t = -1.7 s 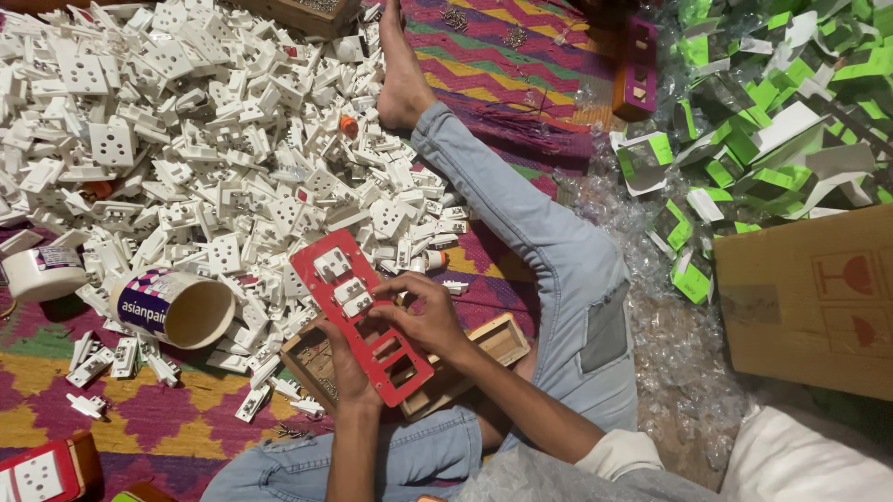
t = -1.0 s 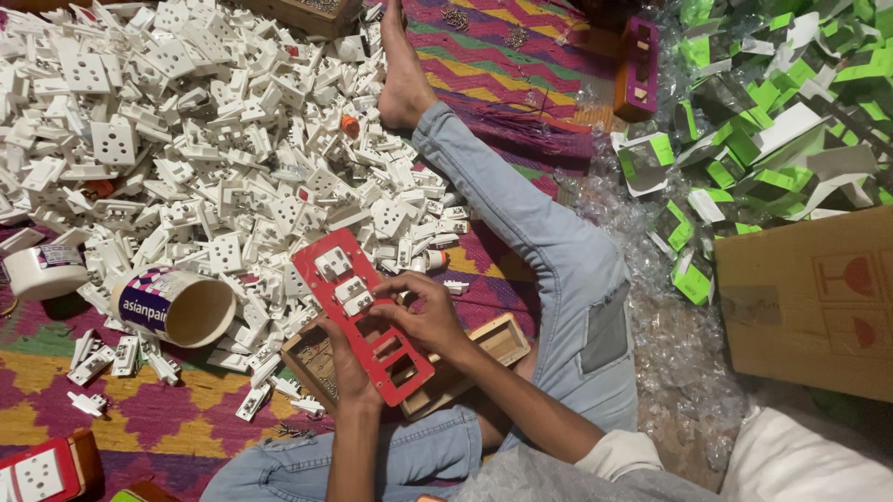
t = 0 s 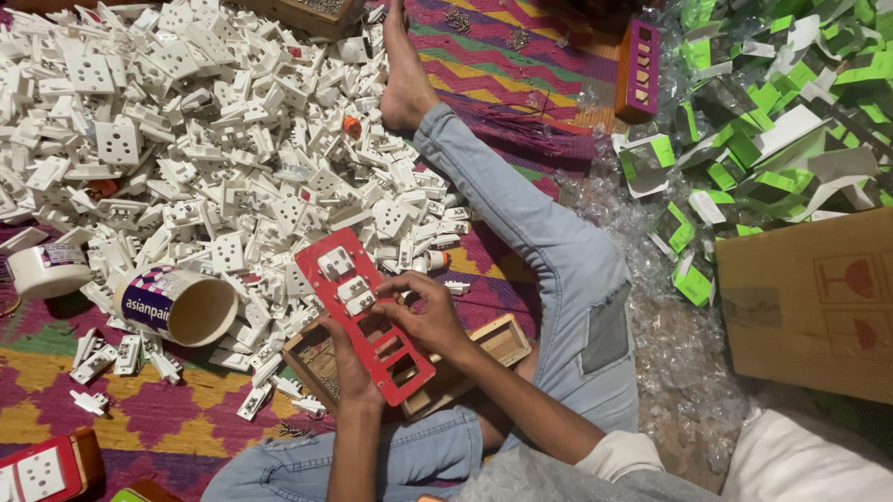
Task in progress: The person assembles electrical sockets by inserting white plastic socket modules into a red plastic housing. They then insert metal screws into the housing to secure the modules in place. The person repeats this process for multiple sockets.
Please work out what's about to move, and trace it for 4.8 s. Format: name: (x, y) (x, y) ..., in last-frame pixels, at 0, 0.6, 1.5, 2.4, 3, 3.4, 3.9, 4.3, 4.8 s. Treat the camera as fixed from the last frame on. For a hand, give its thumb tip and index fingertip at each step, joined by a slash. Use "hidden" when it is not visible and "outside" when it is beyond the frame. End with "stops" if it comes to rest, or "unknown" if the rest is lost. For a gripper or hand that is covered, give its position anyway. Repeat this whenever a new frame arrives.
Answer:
red plastic socket faceplate: (364, 318) (375, 306) (352, 317) (306, 330) (329, 318) (321, 324) (269, 340) (255, 348) (273, 338)
white socket module: (391, 220) hidden hidden hidden (355, 308) (347, 315) (292, 330) (284, 330) (296, 326)
left hand: (321, 323)/(371, 295) (336, 312)/(382, 286) (364, 313)/(359, 299) (303, 328)/(299, 321) (327, 330)/(333, 324) (336, 325)/(313, 319) (279, 335)/(254, 330) (277, 338)/(261, 333) (284, 332)/(262, 327)
right hand: (377, 310)/(380, 293) (384, 298)/(389, 287) (411, 299)/(412, 278) unknown

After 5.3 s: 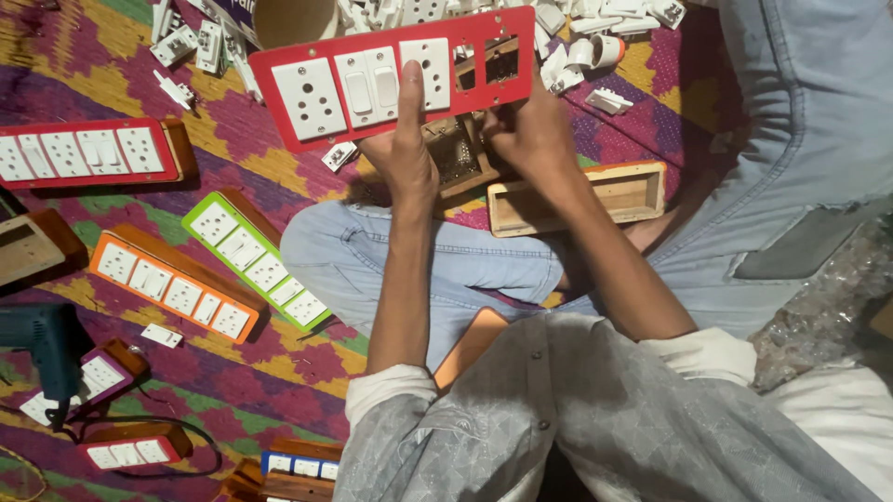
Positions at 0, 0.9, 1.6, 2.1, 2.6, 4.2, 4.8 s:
red plastic socket faceplate: (395, 78) (457, 98) (468, 107) (470, 103) (469, 96) (447, 97) (417, 120)
white socket module: (426, 75) (494, 91) (503, 97) (504, 98) (504, 106) hidden hidden
left hand: (413, 79)/(379, 56) (484, 98)/(471, 85) (491, 119)/(497, 98) (496, 106)/(492, 92) (491, 103)/(482, 84) (477, 96)/(425, 59) (356, 99)/(404, 84)
right hand: (498, 116)/(500, 95) (510, 89)/(524, 82) (520, 94)/(534, 85) (520, 83)/(532, 77) (515, 88)/(551, 75) unknown

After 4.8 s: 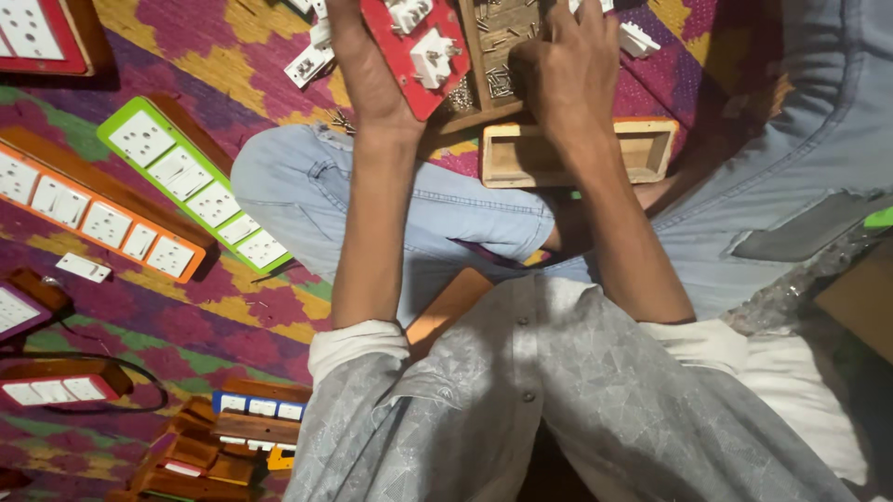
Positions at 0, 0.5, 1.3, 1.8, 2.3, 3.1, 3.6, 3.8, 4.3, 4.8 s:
red plastic socket faceplate: (412, 35) (423, 7) outside outside outside outside outside outside outside outside
right hand: (532, 66)/(519, 61) (524, 47)/(534, 38) outside outside (585, 1)/outside (549, 8)/outside (546, 15)/outside (539, 24)/outside (540, 24)/outside (542, 20)/outside

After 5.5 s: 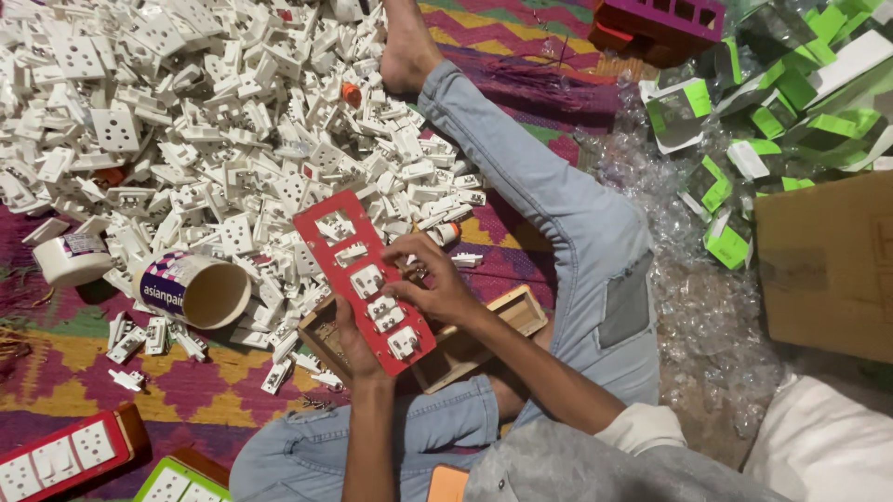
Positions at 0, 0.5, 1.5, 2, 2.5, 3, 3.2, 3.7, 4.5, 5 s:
red plastic socket faceplate: (366, 283) (364, 285) (349, 280) (368, 263) (392, 269) (320, 289) (326, 287) (333, 285) (412, 242) (347, 302)
white socket module: (367, 282) (365, 284) (348, 279) (369, 260) (392, 264) (322, 286) (328, 283) (333, 279) (409, 235) (332, 288)
left hand: (333, 298)/(366, 272) (334, 299)/(365, 270) (317, 301)/(354, 271) (343, 277)/(379, 247) (368, 280)/(399, 253) (299, 306)/(336, 273) (302, 301)/(337, 271) (308, 296)/(342, 268) (390, 278)/(368, 252) (332, 286)/(321, 275)
right hand: (385, 291)/(386, 266) (383, 295)/(382, 272) (460, 240)/(459, 212) (587, 133)/(589, 100) (610, 119)/(575, 126) (559, 146)/(543, 145) (575, 135)/(555, 137) (578, 138)/(563, 142) (456, 283)/(444, 258) (429, 279)/(422, 269)

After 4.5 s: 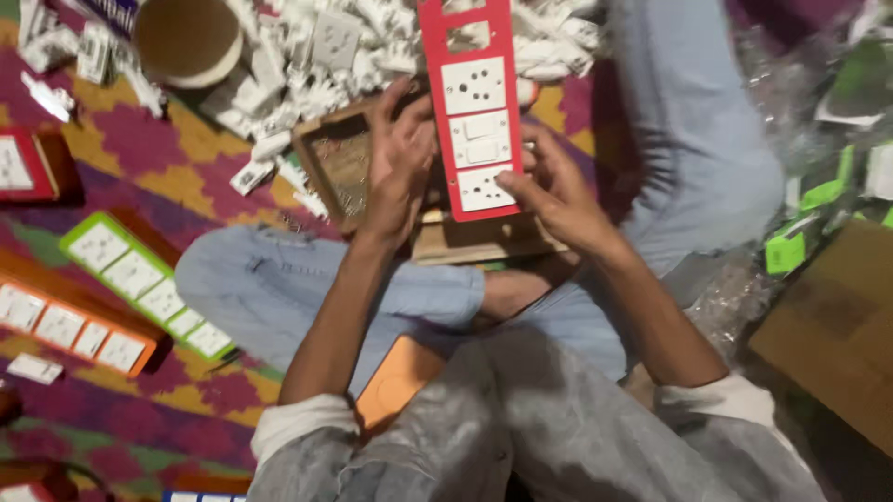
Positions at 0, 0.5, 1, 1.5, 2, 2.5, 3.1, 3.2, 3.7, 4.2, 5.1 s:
red plastic socket faceplate: (472, 98) (360, 138) (325, 148) (347, 131) (335, 117) (346, 123) (359, 128) (364, 129) (385, 136) (388, 123) (388, 136)
white socket module: (473, 85) (348, 112) (307, 117) (345, 120) (337, 122) (347, 123) (361, 127) (365, 126) (385, 130) (392, 137) (392, 139)
left hand: (428, 136)/(408, 81) (348, 110)/(337, 86) (305, 107)/(283, 95) (350, 111)/(325, 86) (340, 115)/(313, 77) (348, 114)/(332, 83) (361, 116)/(350, 91) (367, 118)/(353, 90) (392, 123)/(371, 89) (401, 132)/(378, 86) (397, 134)/(382, 99)
right hand: (500, 176)/(499, 135) (473, 158)/(468, 140) (425, 161)/(419, 137) (422, 151)/(422, 146) (417, 157)/(415, 142) (416, 155)/(417, 151) (432, 115)/(435, 108) (435, 110)/(435, 108) (427, 136)/(438, 132) (428, 135)/(433, 123) (422, 136)/(430, 114)

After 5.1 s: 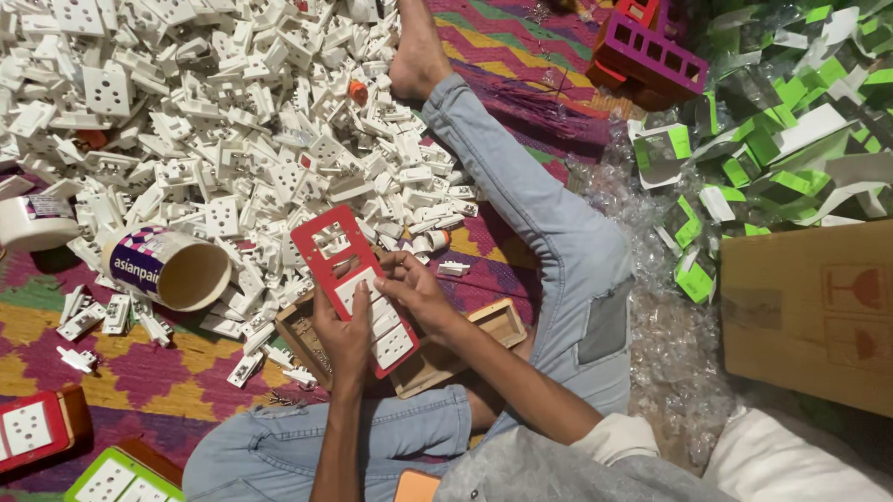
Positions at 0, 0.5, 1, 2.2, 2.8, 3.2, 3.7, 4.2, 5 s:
red plastic socket faceplate: (356, 290) (346, 290) (421, 268) (225, 255) (272, 316) (273, 321) (274, 321) (281, 315) (258, 292)
white socket module: (359, 290) (347, 287) (416, 268) (256, 275) hidden hidden hidden hidden (241, 269)
left hand: (361, 284)/(345, 266) (350, 292)/(297, 276) (421, 309)/(403, 262) (250, 304)/(249, 269) (222, 326)/(256, 290) (216, 326)/(254, 299) (217, 329)/(258, 297) (230, 318)/(257, 293) (225, 303)/(255, 265)
right hand: (382, 283)/(383, 267) (392, 303)/(381, 297) (454, 238)/(451, 243) (455, 223)/(450, 221) (385, 298)/(377, 289) (370, 293)/(357, 281) (378, 287)/(361, 278) (364, 283)/(367, 274) (364, 286)/(359, 278)

